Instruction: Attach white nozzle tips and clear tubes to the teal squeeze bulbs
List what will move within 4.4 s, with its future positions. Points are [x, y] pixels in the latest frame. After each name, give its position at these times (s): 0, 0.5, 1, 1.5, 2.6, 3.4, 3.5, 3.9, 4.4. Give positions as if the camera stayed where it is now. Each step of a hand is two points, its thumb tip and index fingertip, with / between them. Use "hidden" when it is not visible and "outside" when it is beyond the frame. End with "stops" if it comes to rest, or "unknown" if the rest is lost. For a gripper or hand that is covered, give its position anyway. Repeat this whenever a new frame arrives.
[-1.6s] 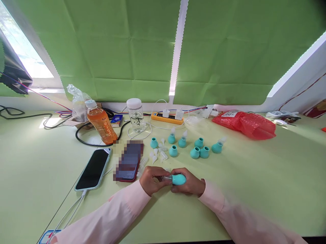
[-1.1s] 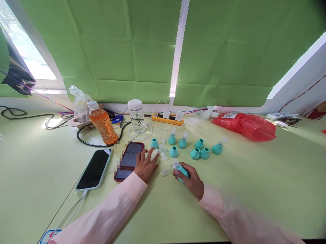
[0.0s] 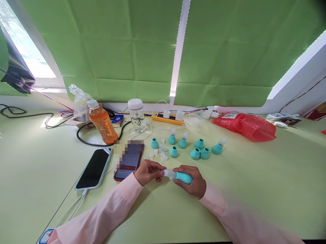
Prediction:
teal squeeze bulb: [185, 178] [184, 176] [184, 175] [183, 176] [183, 178] [182, 179] [182, 182] [185, 165] [181, 161]
white nozzle tip: [167, 173] [168, 173] [168, 175] [168, 173] [164, 171] [165, 177] [165, 179] [183, 154] [186, 152]
left hand: [166, 174]/[168, 171] [167, 174]/[167, 172] [168, 177]/[171, 176] [168, 174]/[170, 171] [168, 175]/[168, 169] [168, 183]/[171, 175] [167, 184]/[171, 178] [160, 166]/[164, 161] [156, 168]/[164, 162]
right hand: [175, 181]/[172, 172] [174, 181]/[172, 172] [175, 182]/[173, 176] [174, 179]/[172, 179] [172, 180]/[170, 173] [171, 184]/[169, 178] [171, 185]/[169, 180] [183, 161]/[183, 159] [183, 158]/[187, 145]

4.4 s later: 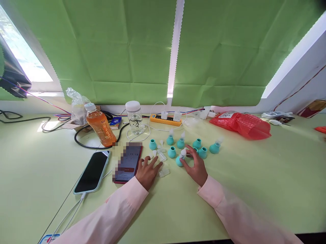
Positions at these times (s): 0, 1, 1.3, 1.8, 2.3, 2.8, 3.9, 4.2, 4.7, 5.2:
teal squeeze bulb: [194, 152] [194, 152] [194, 152] [194, 152] [194, 152] [194, 152] [194, 152] [194, 152] [193, 154] [189, 173]
clear plastic tube: [164, 173] [166, 172] [168, 169] [170, 171] [170, 170] [170, 171] [171, 176] [171, 179] [164, 171] [163, 169]
left hand: [155, 168]/[163, 163] [160, 170]/[163, 166] [166, 173]/[165, 169] [166, 173]/[165, 169] [166, 172]/[168, 168] [165, 172]/[169, 168] [169, 176]/[172, 170] [168, 180]/[171, 177] [165, 178]/[163, 169] [163, 170]/[162, 168]
right hand: [182, 158]/[185, 146] [170, 176]/[165, 167] [171, 172]/[169, 165] [170, 174]/[169, 167] [171, 174]/[170, 167] [171, 174]/[172, 168] [169, 183]/[172, 176] [172, 186]/[173, 173] [191, 152]/[194, 149] [183, 176]/[186, 171]

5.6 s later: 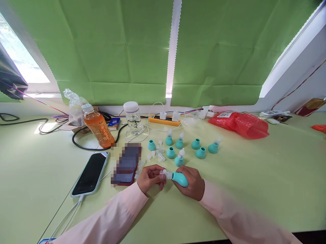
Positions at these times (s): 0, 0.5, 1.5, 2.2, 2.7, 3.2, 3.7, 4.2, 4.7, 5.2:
teal squeeze bulb: [180, 179] [178, 181] [178, 184] [177, 186] [181, 178] [181, 182] [179, 186] [178, 186] [186, 181] [192, 155]
clear plastic tube: [168, 175] [167, 176] [166, 176] [171, 173] [168, 172] [169, 178] [169, 182] [168, 181] [176, 177] [195, 150]
white nozzle tip: hidden hidden hidden hidden [162, 166] [163, 176] [162, 179] [162, 179] [170, 174] [195, 146]
left hand: [166, 176]/[165, 173] [167, 179]/[166, 175] [165, 179]/[166, 167] [148, 159]/[152, 156] [159, 168]/[160, 165] [163, 180]/[166, 174] [163, 183]/[167, 177] [165, 185]/[167, 180] [156, 173]/[159, 157] [150, 166]/[155, 159]
right hand: [174, 180]/[174, 177] [172, 183]/[174, 181] [171, 186]/[169, 185] [172, 181]/[167, 183] [172, 180]/[169, 174] [171, 184]/[168, 178] [171, 187]/[167, 178] [170, 188]/[165, 178] [178, 183]/[175, 176] [192, 152]/[194, 150]

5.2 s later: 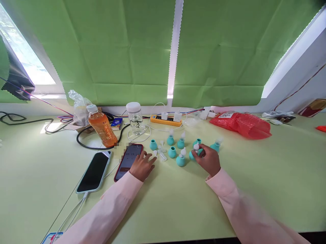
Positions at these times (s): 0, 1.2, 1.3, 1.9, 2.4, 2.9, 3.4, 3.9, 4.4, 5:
clear plastic tube: [163, 157] [161, 158] [162, 160] [167, 173] stops
left hand: [152, 165]/[157, 158] [151, 159]/[155, 160] [153, 161]/[155, 161] [165, 173]/[166, 169] [166, 173]/[170, 173] [164, 172]/[170, 171] [166, 173]/[167, 169] [167, 175]/[171, 173] [168, 176]/[170, 172] [168, 178]/[170, 171]
right hand: [194, 151]/[196, 150] [165, 162]/[161, 165] [165, 164]/[160, 164] [170, 171]/[169, 169] [169, 170]/[167, 169] [167, 173]/[165, 168] [170, 169]/[168, 169] [170, 170]/[167, 172] [169, 174]/[166, 172] [168, 173]/[165, 175]

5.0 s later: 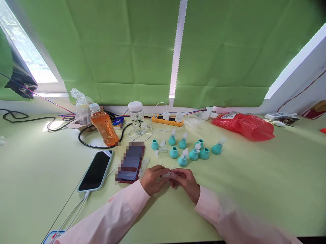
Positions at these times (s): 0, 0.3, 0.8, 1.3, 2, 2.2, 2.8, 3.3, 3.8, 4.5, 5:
teal squeeze bulb: [204, 155] [204, 155] [205, 154] [216, 158] [178, 177] [177, 177] [177, 179] [177, 178] [179, 182] [182, 178] [182, 183]
clear plastic tube: [169, 175] [165, 171] [160, 161] [159, 160] [164, 169] [166, 169] [166, 173] [167, 174] [167, 173] [174, 169] [176, 175]
left hand: [170, 178]/[172, 172] [167, 174]/[169, 167] [161, 165]/[163, 155] [161, 163]/[159, 164] [169, 173]/[168, 175] [168, 171]/[168, 177] [169, 173]/[168, 179] [171, 175]/[167, 181] [169, 172]/[166, 181] [153, 154]/[157, 149] [155, 165]/[159, 158]
right hand: [170, 174]/[167, 175] [190, 167]/[190, 158] [205, 156]/[207, 148] [209, 162]/[217, 154] [172, 178]/[173, 173] [173, 176]/[172, 172] [173, 179]/[172, 175] [168, 184]/[173, 177] [170, 181]/[170, 179] [176, 173]/[176, 171] [176, 185]/[178, 180]

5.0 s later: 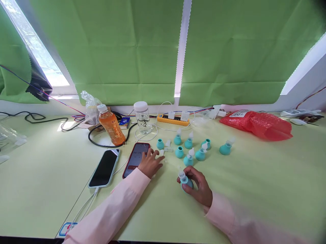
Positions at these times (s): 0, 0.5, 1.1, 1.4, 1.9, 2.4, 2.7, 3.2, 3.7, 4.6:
teal squeeze bulb: [187, 183] [187, 183] [191, 181] [190, 181] [190, 182] [191, 182] [192, 182] [209, 180] [217, 162] [218, 165]
clear plastic tube: [182, 175] [177, 176] [180, 172] [178, 172] [179, 174] [180, 175] [180, 175] [197, 173] [221, 158] [223, 159]
white nozzle tip: [161, 152] [164, 153] [166, 155] [170, 164] [174, 169] [174, 170] [174, 170] [191, 169] [223, 154] [225, 155]
small white plastic piece: [153, 174] [153, 174] [153, 174] [153, 174] [153, 174] [153, 174] [153, 174] [153, 174] [159, 173] [171, 173]
left hand: [160, 164]/[165, 157] [162, 157]/[168, 151] [168, 156]/[169, 156] [170, 163]/[169, 161] [172, 168]/[172, 166] [173, 171]/[174, 168] [174, 172]/[176, 170] [160, 161]/[162, 150] [154, 176]/[159, 174] [171, 177]/[174, 171]
right hand: [182, 185]/[184, 179] [181, 185]/[180, 181] [184, 181]/[182, 177] [181, 180]/[180, 178] [180, 181]/[178, 178] [181, 181]/[177, 179] [181, 182]/[179, 183] [196, 179]/[197, 172] [217, 160]/[222, 157] [185, 184]/[183, 170]

